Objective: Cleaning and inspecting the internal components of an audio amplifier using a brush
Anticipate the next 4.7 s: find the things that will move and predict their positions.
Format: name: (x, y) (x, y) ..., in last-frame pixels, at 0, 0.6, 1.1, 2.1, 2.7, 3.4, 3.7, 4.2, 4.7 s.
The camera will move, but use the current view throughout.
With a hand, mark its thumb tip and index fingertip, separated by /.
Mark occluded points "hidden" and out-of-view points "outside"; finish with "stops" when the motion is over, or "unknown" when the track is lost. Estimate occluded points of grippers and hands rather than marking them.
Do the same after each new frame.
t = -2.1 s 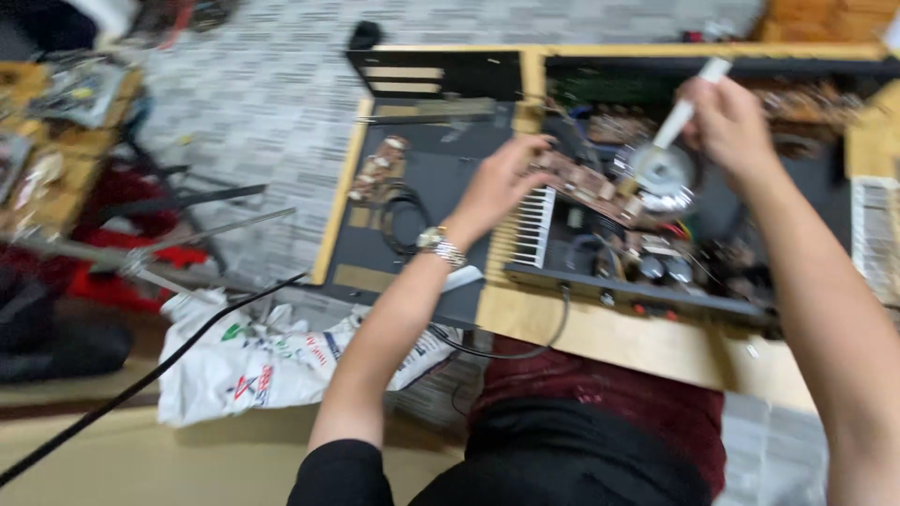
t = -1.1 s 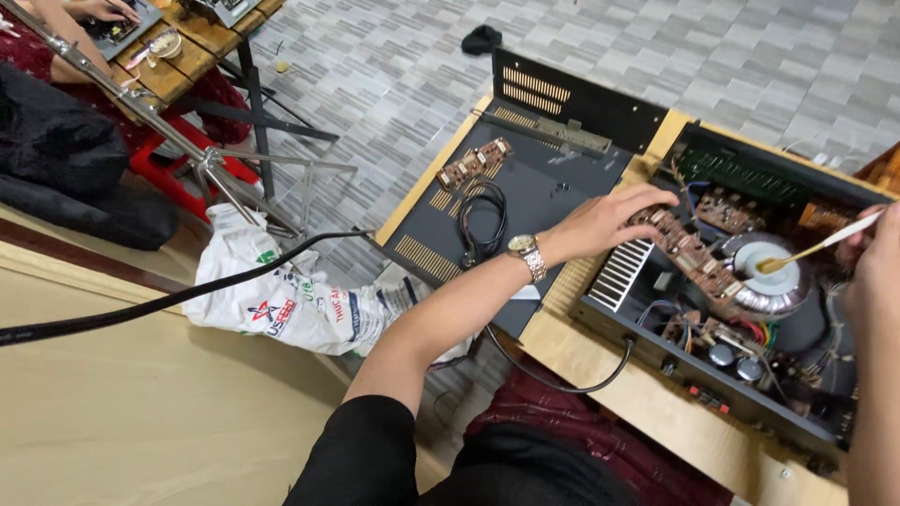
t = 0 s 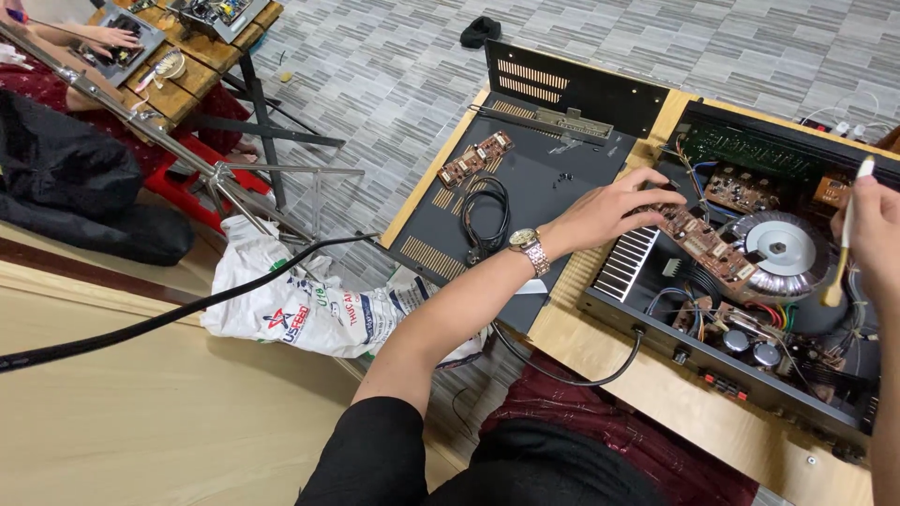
long brown circuit board: (703, 243) (707, 235) (709, 234) (719, 224) (707, 218) stops
white-handled brush with yellow bristles: (848, 232) (865, 229) (845, 223) (866, 207) (893, 198) (867, 252) (832, 269) (820, 278) (823, 271)
right hand: (864, 174)/(844, 210) outside/(877, 212) (883, 170)/(843, 212) outside/(873, 196) outside (872, 258)/(860, 260) (837, 307)/(834, 282) (826, 307)/(842, 293) (836, 289)/(845, 317)

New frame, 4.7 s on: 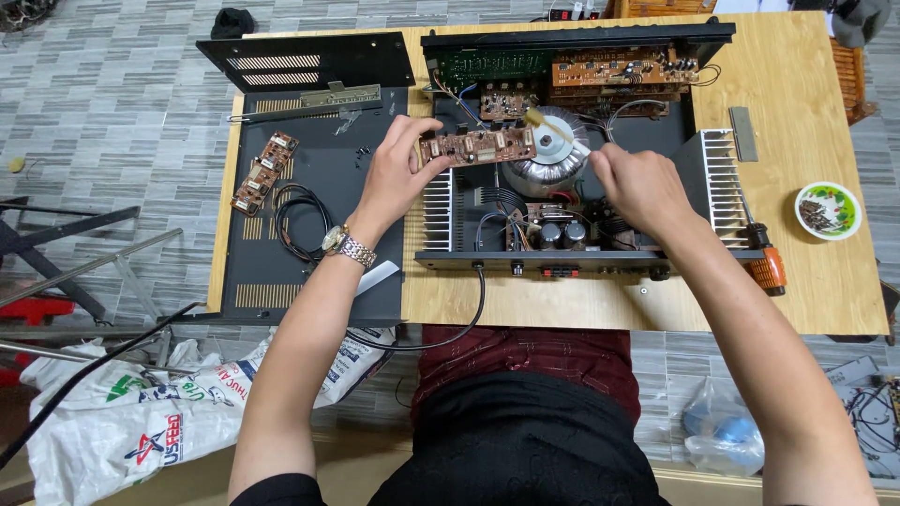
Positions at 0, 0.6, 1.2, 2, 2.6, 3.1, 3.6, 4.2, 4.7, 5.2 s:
white-handled brush with yellow bristles: (581, 148) (581, 154) (575, 160) (572, 169) (566, 175) (571, 154) (579, 155) (576, 148) (587, 142) (574, 155)
left hand: (450, 159)/(439, 127) (448, 160)/(439, 127) (448, 159)/(438, 126) (447, 161)/(437, 128) (447, 161)/(439, 127) (447, 163)/(437, 126) (446, 161)/(437, 125) (427, 144)/(426, 124) (416, 142)/(421, 122) (419, 149)/(425, 134)
right hand: (594, 158)/(611, 176) (589, 159)/(609, 173) (584, 163)/(604, 176) (583, 173)/(600, 185) (575, 177)/(592, 188) (586, 165)/(601, 173) (595, 173)/(610, 172) (591, 169)/(602, 165) (606, 167)/(609, 161) (596, 177)/(583, 149)

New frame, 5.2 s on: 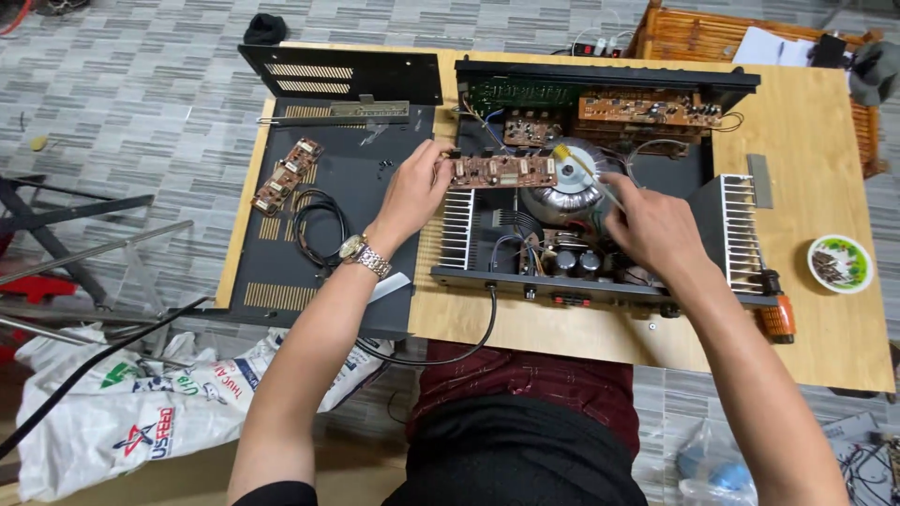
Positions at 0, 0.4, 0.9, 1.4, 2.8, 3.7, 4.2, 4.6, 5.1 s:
white-handled brush with yellow bristles: (599, 186) (600, 188) (594, 190) (595, 204) (577, 213) (559, 199) (574, 211) (561, 206) (578, 205)
right hand: (620, 210)/(609, 180) (612, 204)/(601, 180) (597, 220)/(594, 195) (617, 240)/(596, 199) (590, 243)/(573, 207) (566, 224)/(558, 185) (584, 238)/(571, 198) (570, 242)/(560, 203) (590, 244)/(583, 204)

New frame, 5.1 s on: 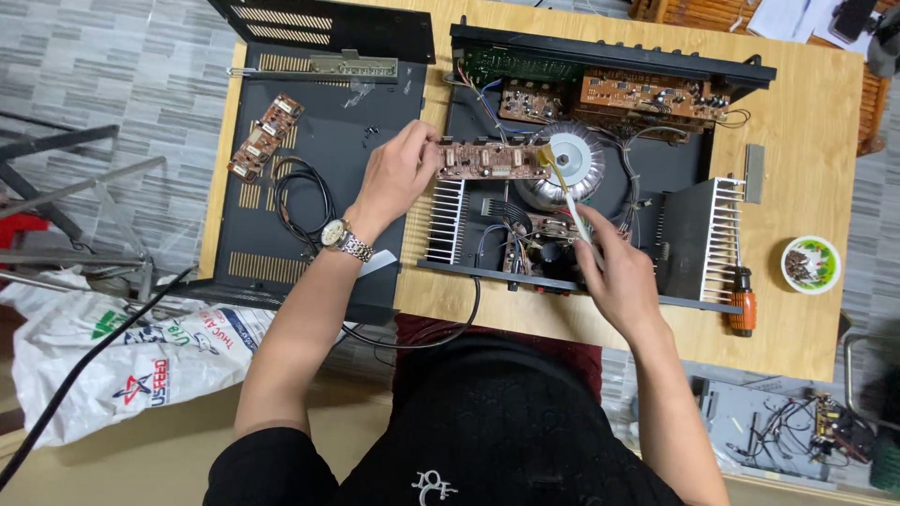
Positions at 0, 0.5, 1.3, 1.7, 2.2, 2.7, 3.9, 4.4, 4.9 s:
long brown circuit board: (494, 160) (496, 160) (499, 159) (508, 175) (433, 253) (478, 226) (496, 195) (502, 194) (509, 194)
white-handled brush with yellow bristles: (571, 205) (574, 198) (590, 209) (632, 196) (638, 197) (629, 200) (616, 224) (605, 167) (588, 153)
left hand: (433, 148)/(436, 142) (430, 139)/(433, 141) (498, 185)/(504, 146) (508, 205)/(498, 156) (428, 253)/(419, 226) (477, 226)/(472, 204) (518, 205)/(489, 168) (522, 204)/(499, 172) (540, 215)/(502, 167)
right hand: (578, 246)/(576, 204) (578, 245)/(562, 226) (590, 260)/(584, 235) (610, 249)/(612, 223) (606, 234)/(614, 210) (603, 233)/(606, 223) (646, 249)/(640, 226) (648, 131)/(621, 147) (604, 125)/(601, 131)

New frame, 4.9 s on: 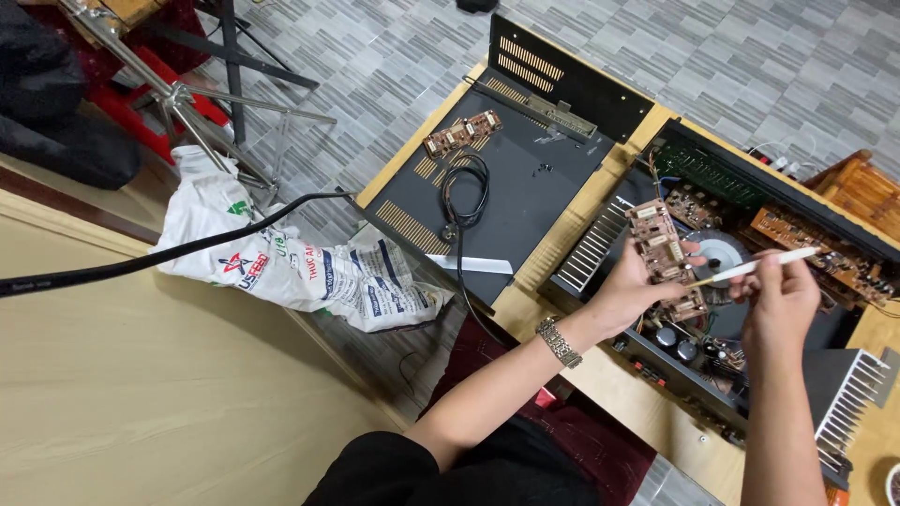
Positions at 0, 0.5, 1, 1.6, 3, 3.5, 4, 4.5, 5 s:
white-handled brush with yellow bristles: (738, 270) (779, 264) (745, 271) (776, 261) (786, 265) (746, 264) (726, 266) (724, 268) (735, 263)
left hand: (686, 291)/(669, 238) (684, 293)/(672, 245) (677, 280)/(667, 242) (677, 264)/(665, 241) (664, 254)/(682, 249) (652, 248)/(682, 247) (661, 261)/(673, 248) stops
right hand: (767, 252)/(760, 256) (770, 259)/(756, 269) (739, 266)/(730, 281) (763, 254)/(757, 267) (768, 257)/(756, 265) (734, 258)/(724, 267) (707, 263)/(711, 268) (705, 270)/(704, 279) (719, 264)/(710, 266)

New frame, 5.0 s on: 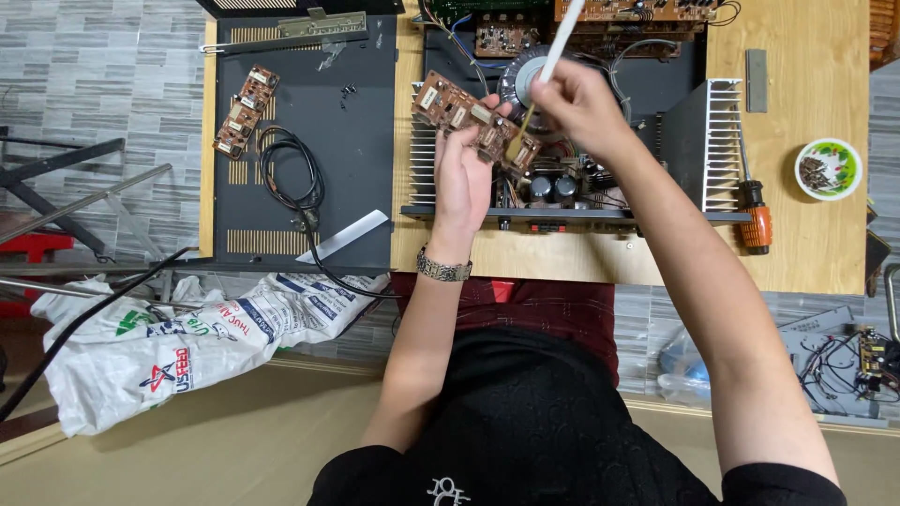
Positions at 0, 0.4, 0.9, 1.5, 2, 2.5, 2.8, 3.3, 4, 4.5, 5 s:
white-handled brush with yellow bristles: (544, 76) (541, 76) (559, 65) (560, 41) (553, 45) (565, 40) (553, 50) (578, 45) (698, 83) (541, 14) (546, 36)
right hand: (531, 87)/(526, 95) (525, 95)/(529, 104) (547, 65)/(552, 85) (547, 46)/(552, 77) (543, 55)/(546, 85) (549, 51)/(547, 72) (548, 54)/(543, 78) (570, 49)/(570, 67) (673, 99)/(667, 117) (527, 28)/(520, 44) (542, 39)/(529, 56)

